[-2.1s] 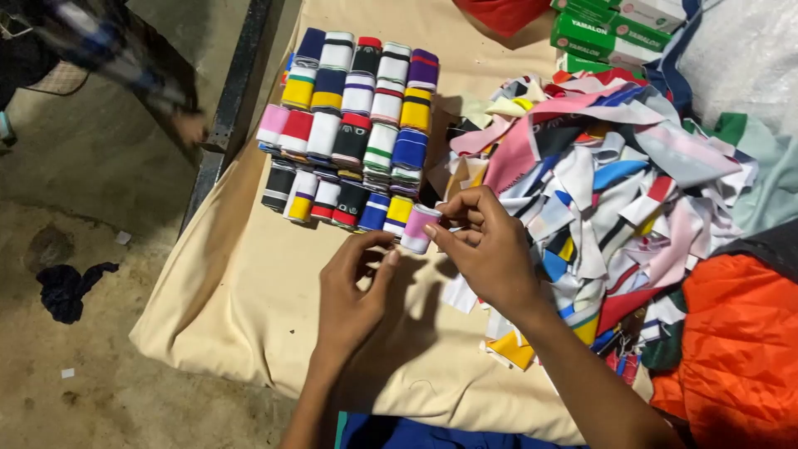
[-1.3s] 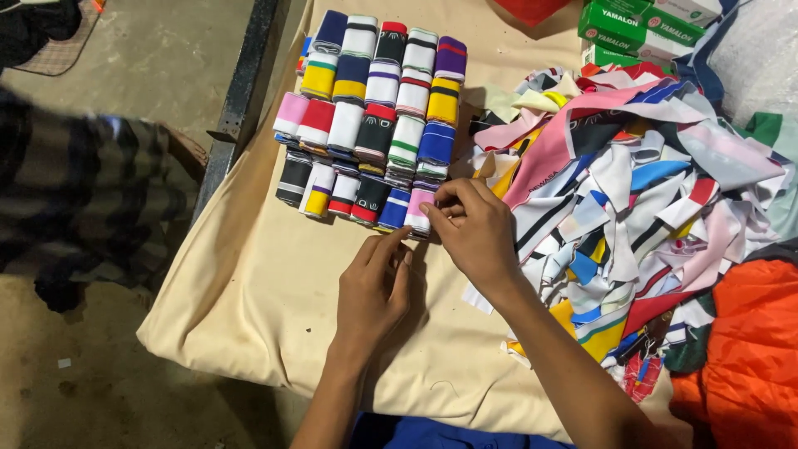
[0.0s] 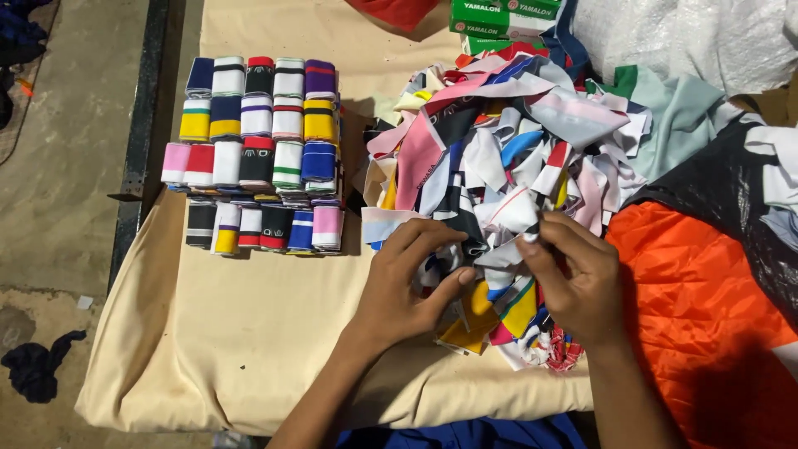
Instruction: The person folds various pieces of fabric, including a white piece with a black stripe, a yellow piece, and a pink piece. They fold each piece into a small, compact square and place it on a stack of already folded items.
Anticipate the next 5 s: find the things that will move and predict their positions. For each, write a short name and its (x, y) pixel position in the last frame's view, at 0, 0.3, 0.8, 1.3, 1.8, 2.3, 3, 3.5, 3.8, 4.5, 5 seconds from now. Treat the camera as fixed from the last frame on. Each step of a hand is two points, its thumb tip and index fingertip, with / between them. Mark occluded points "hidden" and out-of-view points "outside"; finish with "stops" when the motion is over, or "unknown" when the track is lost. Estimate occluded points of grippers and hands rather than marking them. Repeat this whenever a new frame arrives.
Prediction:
white fabric strip with black stripe: (514, 215) (519, 213) (509, 219) (502, 249) (517, 265) (505, 245) (514, 259) (578, 230) (572, 244) (508, 244) (510, 252)
left hand: (476, 270)/(470, 235) (487, 257)/(477, 219) (503, 250)/(492, 258) (539, 243)/(477, 263) (523, 169)/(473, 210) (533, 139)/(505, 151) (479, 147)/(462, 177) (476, 123)/(452, 164) (465, 218)/(470, 174) (489, 226)/(537, 203) (472, 244)/(532, 205)
right hand: (523, 240)/(511, 245) (548, 244)/(540, 237) (526, 240)/(525, 234) (532, 273)/(520, 238) (519, 308)/(552, 310) (502, 304)/(511, 258) (549, 361)/(517, 357) (693, 288)/(634, 336) (701, 286)/(655, 288) (509, 262)/(507, 238) (515, 271)/(521, 259)

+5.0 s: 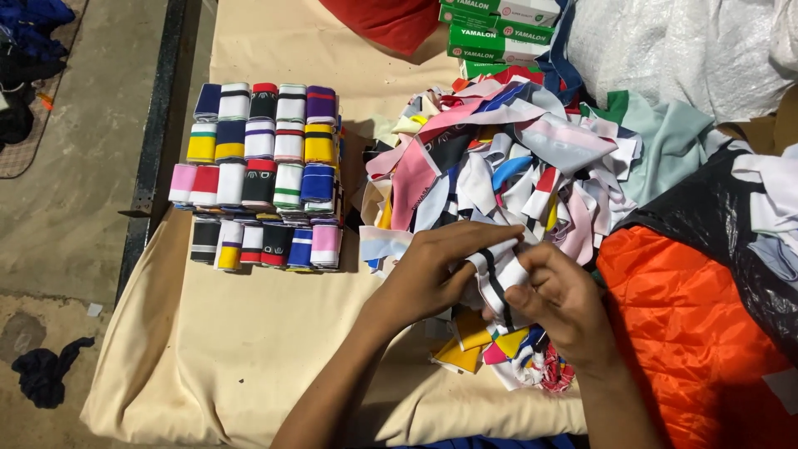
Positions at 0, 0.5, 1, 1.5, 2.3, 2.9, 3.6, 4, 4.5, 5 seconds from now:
white fabric strip with black stripe: (499, 277) (498, 284) (496, 278) (519, 246) (498, 252) (560, 282) outside outside hidden hidden
yellow fabric strip: (385, 215) (385, 215) (385, 215) (385, 215) (385, 215) (385, 215) (385, 215) (385, 215) (385, 215) (410, 214)
left hand: (463, 267)/(519, 232) (452, 277)/(511, 252) (462, 284)/(527, 248) (491, 296)/(505, 304) (505, 247)/(539, 224) (522, 265)/(570, 213) outside outside (473, 273)/(481, 260) (429, 202)/(421, 183)
right hand: (504, 294)/(512, 282) (494, 291)/(495, 321) (515, 291)/(514, 295) (543, 239)/(534, 250) (556, 284)/(561, 246) (595, 312)/(594, 283) outside outside (525, 257)/(535, 228) (532, 249)/(511, 228)

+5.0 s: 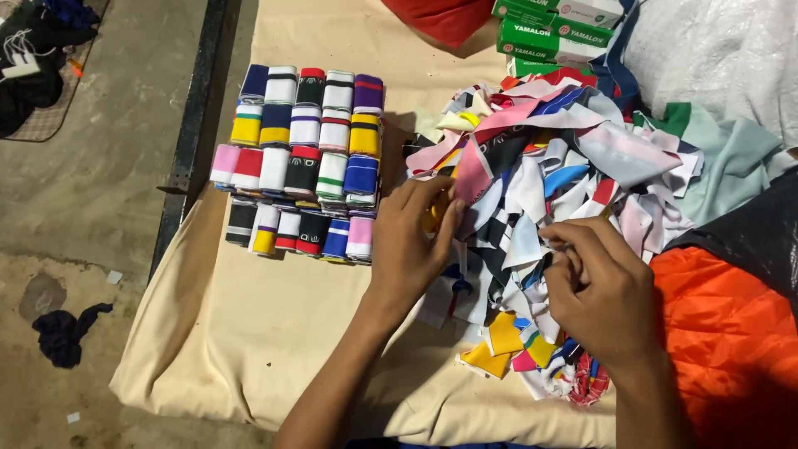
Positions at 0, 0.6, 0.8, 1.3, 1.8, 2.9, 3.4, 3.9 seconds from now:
yellow fabric strip: (436, 212) (529, 179) (553, 168) (520, 191) (517, 229) (568, 205) (552, 208) (557, 244)
left hand: (460, 202)/(454, 182) (582, 253)/(588, 237) (592, 247)/(622, 229) (549, 228)/(559, 207) (521, 193)/(542, 173) (562, 334)/(589, 334) (542, 345)/(479, 341) (533, 251)/(554, 190)
right hand: (561, 258)/(541, 235) (499, 275)/(499, 244) (502, 297)/(499, 265) (505, 301)/(497, 312) (491, 294)/(502, 298) (622, 183)/(586, 148) (614, 169)/(546, 153) (556, 225)/(548, 219)

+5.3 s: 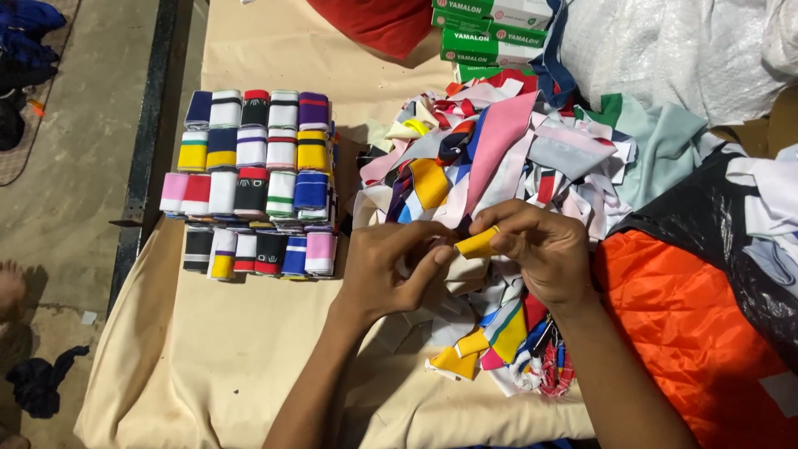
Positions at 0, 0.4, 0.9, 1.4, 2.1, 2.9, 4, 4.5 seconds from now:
yellow fabric strip: (476, 246) (457, 237) (458, 242) (460, 244) (460, 230) (459, 232) (458, 236) (455, 228)
left hand: (453, 247)/(456, 228) (453, 233)/(457, 222) (451, 228)/(453, 233) (447, 225)/(455, 229) (449, 224)/(452, 222) (448, 238)/(452, 223) (451, 236)/(455, 219) (451, 231)/(454, 220)
right hand: (491, 235)/(491, 236) (473, 244)/(486, 219) (464, 243)/(466, 226) (470, 237)/(466, 230) (468, 238)/(465, 223) (470, 240)/(466, 226) (471, 230)/(462, 220) (469, 232)/(463, 225)

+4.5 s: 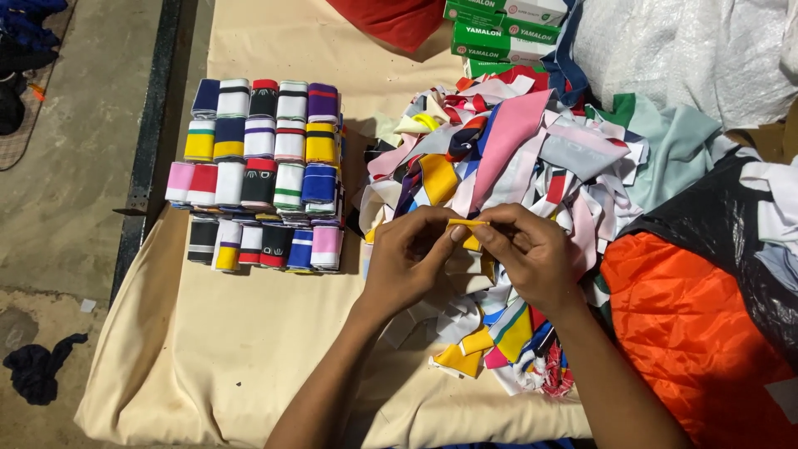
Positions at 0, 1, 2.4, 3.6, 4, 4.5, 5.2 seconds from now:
left hand: (463, 227)/(466, 216) (461, 228)/(464, 213) (462, 226)/(468, 211) (455, 233)/(466, 220) (437, 225)/(461, 222) (465, 230)/(467, 207) (461, 229)/(468, 213)

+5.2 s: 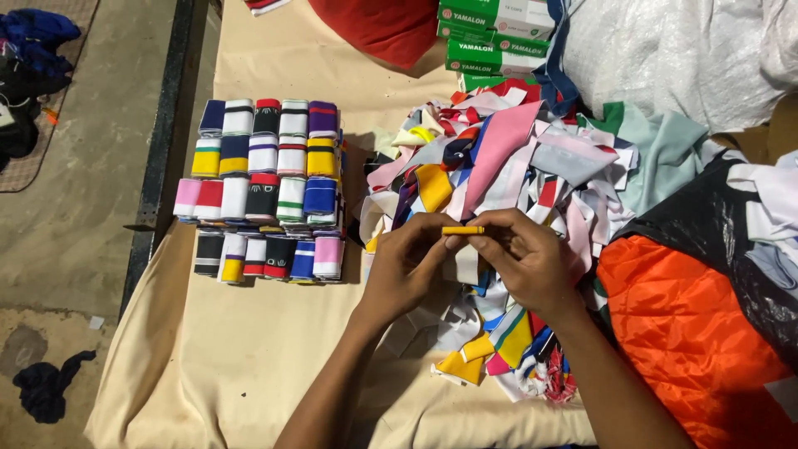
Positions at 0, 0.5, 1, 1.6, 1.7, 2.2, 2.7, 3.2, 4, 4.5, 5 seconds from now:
yellow fabric strip: (463, 231) (467, 241) (463, 230) (465, 230) (466, 229) (462, 243) (463, 231) (465, 237) (458, 235) (454, 239) (442, 219)
left hand: (456, 235)/(463, 219) (456, 239)/(463, 228) (458, 232)/(461, 216) (456, 236)/(463, 220) (456, 236)/(464, 219) (434, 231)/(461, 227) (461, 240)/(459, 219) (456, 252)/(457, 236) (456, 249)/(452, 209) (459, 241)/(461, 216) (443, 221)/(443, 208)
right hand: (475, 238)/(472, 226) (476, 245)/(469, 231) (474, 233)/(469, 224) (476, 236)/(469, 226) (477, 237)/(471, 227) (485, 244)/(472, 235) (473, 240)/(468, 213) (478, 243)/(469, 230) (470, 247)/(468, 218) (467, 246)/(467, 215) (452, 248)/(446, 200)

